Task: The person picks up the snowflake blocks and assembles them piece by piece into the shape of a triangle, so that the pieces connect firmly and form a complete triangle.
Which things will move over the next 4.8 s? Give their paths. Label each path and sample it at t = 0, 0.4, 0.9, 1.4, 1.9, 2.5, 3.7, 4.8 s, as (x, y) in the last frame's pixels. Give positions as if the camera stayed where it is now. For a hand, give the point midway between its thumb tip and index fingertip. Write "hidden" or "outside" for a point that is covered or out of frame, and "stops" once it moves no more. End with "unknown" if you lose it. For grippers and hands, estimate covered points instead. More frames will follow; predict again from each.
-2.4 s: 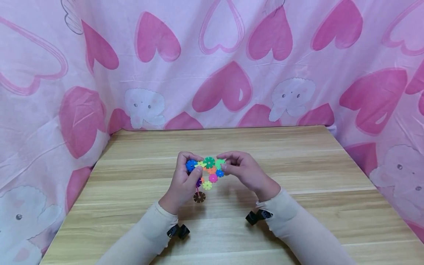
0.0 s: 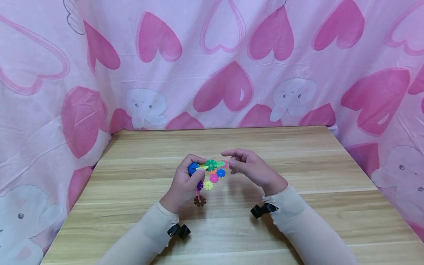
blue snowflake block: (221, 173) (221, 173) (226, 182) (231, 188) (224, 169) (225, 162) (224, 163) (222, 160)
right hand: (225, 160) (222, 176) (228, 185) (232, 191) (225, 168) (227, 160) (225, 162) (223, 159)

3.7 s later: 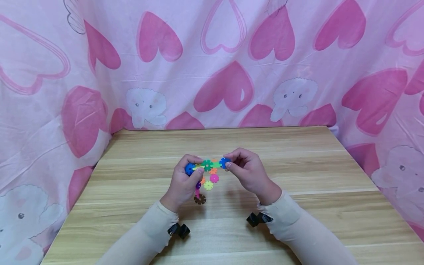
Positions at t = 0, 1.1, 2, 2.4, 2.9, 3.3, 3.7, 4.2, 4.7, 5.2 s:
right hand: (226, 162) (224, 159) (230, 152) (229, 152) (227, 156) (225, 159) (223, 164) (225, 167) stops

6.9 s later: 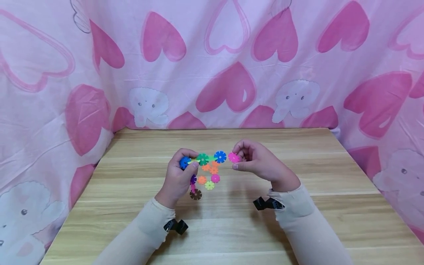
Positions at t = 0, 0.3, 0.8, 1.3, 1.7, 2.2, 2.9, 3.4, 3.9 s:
multicolored snowflake block assembly: (194, 161) (195, 163) (196, 164) (197, 165) (198, 166) (196, 164) (197, 165) (198, 163) (202, 164)
blue snowflake block: (220, 157) (221, 160) (222, 161) (223, 162) (224, 163) (222, 160) (224, 161) (224, 158) (228, 162)
right hand: (234, 161) (234, 163) (234, 164) (234, 165) (233, 165) (230, 162) (229, 164) (227, 159) (220, 166)

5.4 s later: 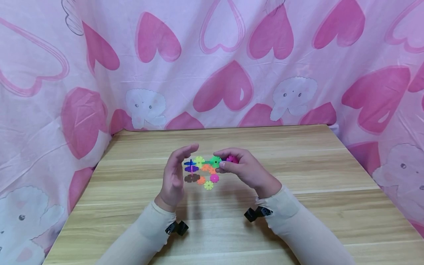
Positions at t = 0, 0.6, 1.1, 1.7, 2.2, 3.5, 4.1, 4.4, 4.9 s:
multicolored snowflake block assembly: (199, 162) (200, 169) (197, 172) (197, 181) (197, 184) (193, 190) (193, 191) (193, 190) (194, 186)
blue snowflake block: hidden (224, 168) (223, 170) (222, 176) (222, 185) (215, 200) (215, 201) (215, 200) (217, 192)
pink snowflake block: (232, 160) (230, 166) (230, 170) hidden hidden (223, 205) (224, 206) (223, 205) (227, 195)
yellow snowflake block: (209, 185) (209, 185) (209, 185) (209, 185) (209, 185) (209, 185) (208, 185) (209, 186) (213, 168)
left hand: (187, 162) (198, 161) (186, 151) (193, 150) (194, 149) (201, 155) (202, 156) (201, 155) (195, 151)
right hand: (217, 160) (212, 168) (210, 175) (211, 182) (211, 182) (209, 188) (210, 189) (211, 190) (213, 170)

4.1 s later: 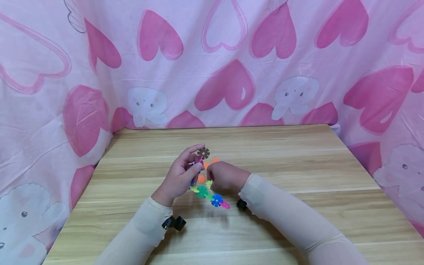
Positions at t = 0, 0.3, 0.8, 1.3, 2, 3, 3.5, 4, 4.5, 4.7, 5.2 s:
blue snowflake block: (217, 200) (217, 199) (219, 191) (221, 191) (225, 194) stops
pink snowflake block: (225, 205) (225, 204) (228, 194) (229, 194) (234, 197) (237, 198) (236, 195) stops
yellow snowflake block: (209, 184) (211, 185) (215, 167) (217, 154) (213, 155) (212, 158) (211, 157) stops
pink snowflake block: (216, 177) (216, 177) (216, 177) (216, 177) (216, 177) (216, 177) (216, 177) (216, 177) (217, 177) (220, 179) (225, 181)
left hand: (203, 155) (203, 154) (197, 150) (198, 153) (200, 158) (203, 159) (201, 158) (197, 159) stops
right hand: (211, 188) (212, 189) (214, 169) (217, 156) (212, 158) (210, 162) (212, 157) (215, 166) (219, 183) (222, 183) (225, 185)

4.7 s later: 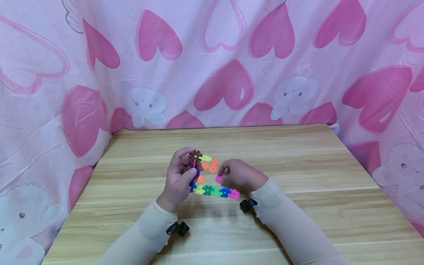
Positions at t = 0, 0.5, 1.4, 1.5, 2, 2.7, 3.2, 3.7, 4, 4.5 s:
multicolored snowflake block assembly: (199, 189) (200, 190) (200, 187) (200, 187) (200, 188) (200, 189) (202, 192) (203, 198) stops
yellow snowflake block: (206, 158) (206, 158) (203, 156) (202, 156) (202, 156) (203, 157) (204, 159) (200, 165) stops
pink snowflake block: (219, 179) (224, 181) (215, 157) (215, 157) (214, 159) (214, 159) (215, 159) (211, 164) stops
left hand: (195, 160) (196, 160) (193, 158) (193, 158) (193, 159) (193, 159) (196, 160) (200, 164) (207, 165) (207, 166)
right hand: (221, 183) (224, 185) (218, 157) (218, 157) (215, 159) (216, 158) (215, 160) (213, 163) stops

